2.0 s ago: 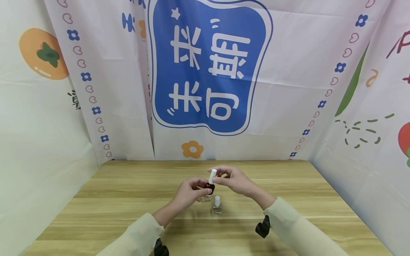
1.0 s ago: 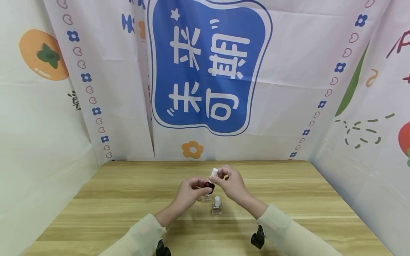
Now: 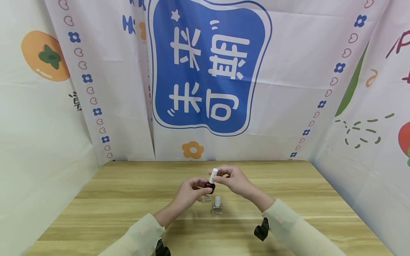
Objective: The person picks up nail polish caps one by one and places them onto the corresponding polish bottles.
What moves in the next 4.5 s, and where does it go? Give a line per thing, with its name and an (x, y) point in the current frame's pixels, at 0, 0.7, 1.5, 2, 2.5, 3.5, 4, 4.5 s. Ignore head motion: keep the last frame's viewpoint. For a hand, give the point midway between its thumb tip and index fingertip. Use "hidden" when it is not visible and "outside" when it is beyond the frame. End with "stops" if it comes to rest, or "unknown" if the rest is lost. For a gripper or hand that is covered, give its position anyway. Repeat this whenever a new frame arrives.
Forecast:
dark red nail polish bottle: (210, 187) (210, 187) (209, 185) (207, 183) (205, 176) (204, 177) stops
white nail polish cap: (213, 175) (214, 175) (212, 172) (211, 172) (208, 167) (207, 168) stops
left hand: (206, 187) (206, 187) (205, 185) (203, 182) (201, 176) stops

